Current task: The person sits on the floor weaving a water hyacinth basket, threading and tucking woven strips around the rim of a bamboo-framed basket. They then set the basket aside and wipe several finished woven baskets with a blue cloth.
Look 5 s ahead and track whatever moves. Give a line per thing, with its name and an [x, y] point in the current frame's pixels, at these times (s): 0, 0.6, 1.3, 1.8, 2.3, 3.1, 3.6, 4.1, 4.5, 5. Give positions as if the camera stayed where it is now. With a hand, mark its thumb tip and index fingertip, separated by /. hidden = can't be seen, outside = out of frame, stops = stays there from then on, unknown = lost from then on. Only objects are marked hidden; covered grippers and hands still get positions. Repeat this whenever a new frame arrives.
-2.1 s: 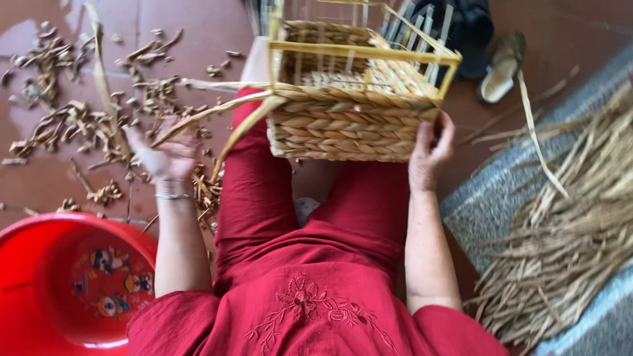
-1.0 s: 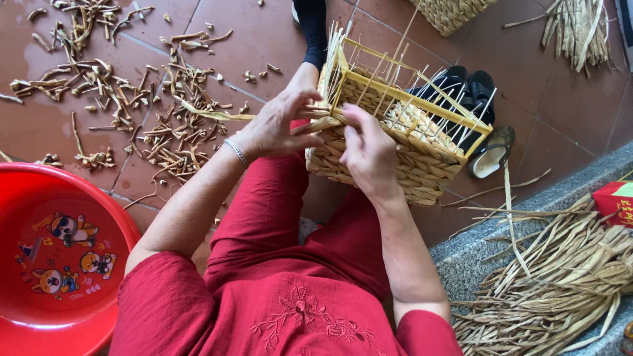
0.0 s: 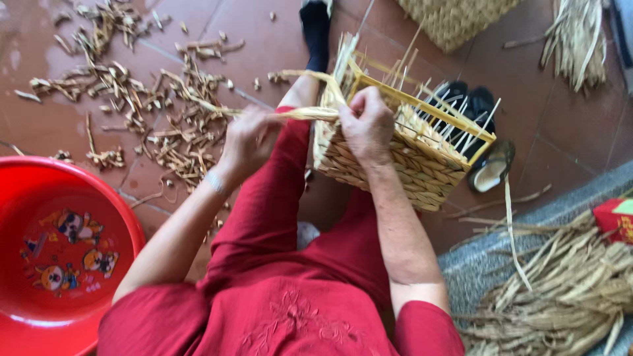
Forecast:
woven water hyacinth basket with yellow frame: [398, 133] [350, 113] [332, 141] [328, 141] [328, 141] [335, 141] [332, 142] stops
left hand: [277, 125]/[281, 119] [239, 96]/[244, 92] [281, 150]/[279, 126] [312, 172]/[327, 153] [377, 166]/[386, 164] [396, 192]/[413, 171] [351, 161]/[359, 147] [352, 166]/[365, 147] [356, 173]/[362, 167] [379, 174]/[394, 170]
right hand: [344, 102]/[356, 106] [471, 111]/[484, 109] [418, 172]/[419, 159] [413, 162]/[413, 158] [410, 162]/[412, 157] [410, 157]/[413, 153] [403, 169]/[408, 163] [407, 157]/[432, 146] [404, 156]/[404, 147] [404, 163]/[406, 156]

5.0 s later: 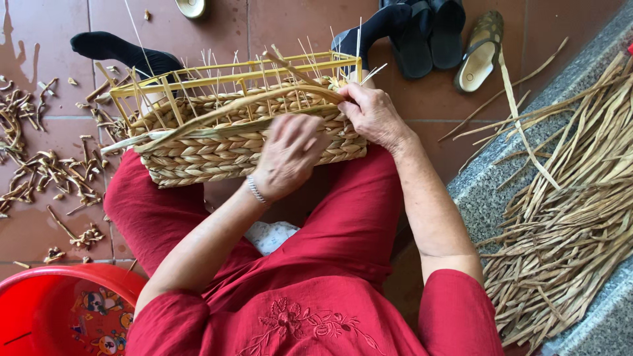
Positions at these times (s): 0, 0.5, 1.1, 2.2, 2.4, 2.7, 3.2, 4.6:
left hand: [308, 135]/[319, 124] [316, 87]/[320, 86] [300, 133]/[300, 97] [286, 153]/[289, 141] [254, 118]/[262, 101] [309, 112]/[308, 103] [295, 118]/[310, 124] [273, 181]/[257, 153]
right hand: [341, 103]/[339, 94] [345, 104]/[343, 95] [335, 108]/[330, 105] [334, 111]/[324, 101] [327, 109]/[320, 101] [334, 104]/[329, 98] [326, 101]/[319, 97] [319, 89]/[312, 91]

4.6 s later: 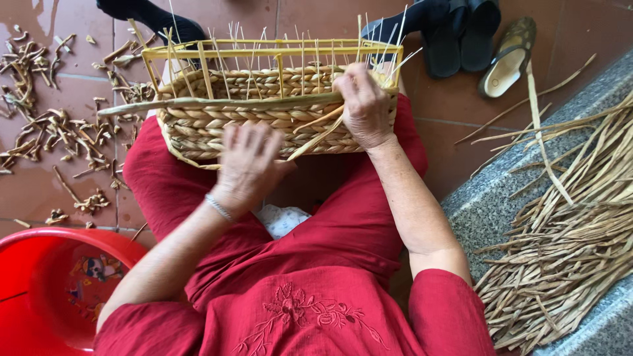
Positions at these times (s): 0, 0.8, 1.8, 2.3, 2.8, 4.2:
left hand: [288, 166]/[277, 136] [319, 109]/[327, 93] [294, 104]/[293, 95] [305, 148]/[298, 120] [254, 106]/[261, 94] [274, 125]/[280, 118]
right hand: [347, 77]/[339, 78] [348, 88]/[345, 84] [337, 91]/[341, 92] [335, 82]/[336, 72] [335, 107]/[327, 92] [324, 85]/[333, 90]

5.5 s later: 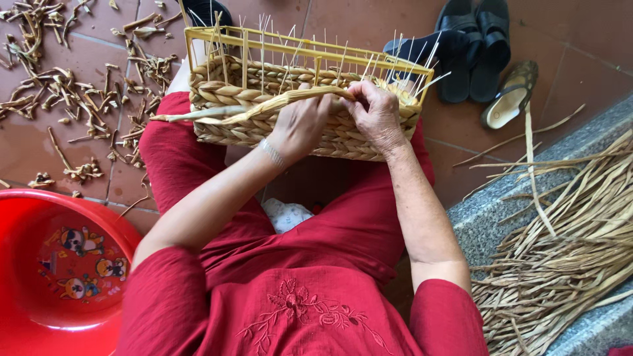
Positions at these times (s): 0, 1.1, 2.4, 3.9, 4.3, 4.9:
woven water hyacinth basket with yellow frame: [305, 97] [307, 98] [286, 109] hidden hidden [291, 124]
long pale water hyacinth strip: hidden hidden hidden [402, 338] [429, 309] [452, 263]
left hand: [322, 114]/[330, 91] [259, 104]/[263, 97] [172, 90]/[159, 93] unknown
right hand: [345, 98]/[348, 93] [338, 92]/[341, 96] [400, 130]/[403, 132] [458, 301]/[456, 311] [454, 314]/[456, 321] [426, 311]/[431, 310]

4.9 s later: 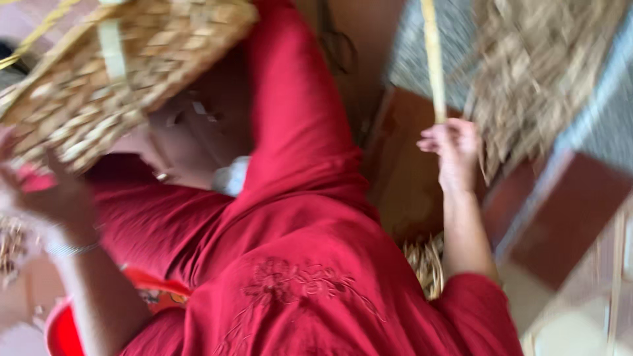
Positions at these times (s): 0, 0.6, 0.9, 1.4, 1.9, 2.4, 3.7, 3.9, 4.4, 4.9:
woven water hyacinth basket with yellow frame: [114, 69] [36, 22] [36, 22] [44, 15] [45, 11] [71, 15] [89, 14] [96, 17] [94, 22] [73, 16]
long pale water hyacinth strip: [433, 59] outside outside outside outside outside outside stops
left hand: [53, 153]/[37, 146] [151, 188]/[122, 174] [147, 104]/[129, 95] [69, 7]/outside outside [164, 80]/[147, 66] outside [80, 6]/outside [76, 17]/[80, 23] [50, 62]/[25, 60]
right hand: [441, 131]/[446, 127] [140, 162]/[119, 156] [179, 92]/[160, 60] outside outside outside outside outside outside outside

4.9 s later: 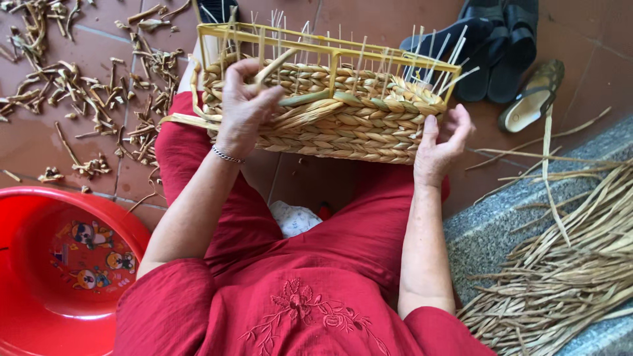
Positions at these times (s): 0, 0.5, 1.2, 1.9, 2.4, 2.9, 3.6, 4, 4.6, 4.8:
long pale water hyacinth strip: [259, 127] [240, 120] [226, 63] [234, 72] [215, 70] [238, 90] [197, 77] [216, 122] [206, 133] [241, 142]
left hand: [271, 89]/[256, 73] [222, 107]/[218, 95] [297, 113]/[309, 96] [308, 88]/[302, 88] [292, 106]/[273, 61] [260, 106]/[256, 84] [280, 96]/[287, 85] [318, 79]/[306, 70] [303, 124]/[305, 105] [260, 91]/[259, 68]
right hand: [431, 115]/[457, 104] [324, 93]/[317, 80] [325, 90]/[323, 84] [326, 86]/[320, 80] [321, 90]/[316, 90] [319, 86]/[334, 54] [311, 93]/[310, 83] [318, 89]/[316, 81] [307, 87]/[305, 85] [308, 90]/[309, 87]

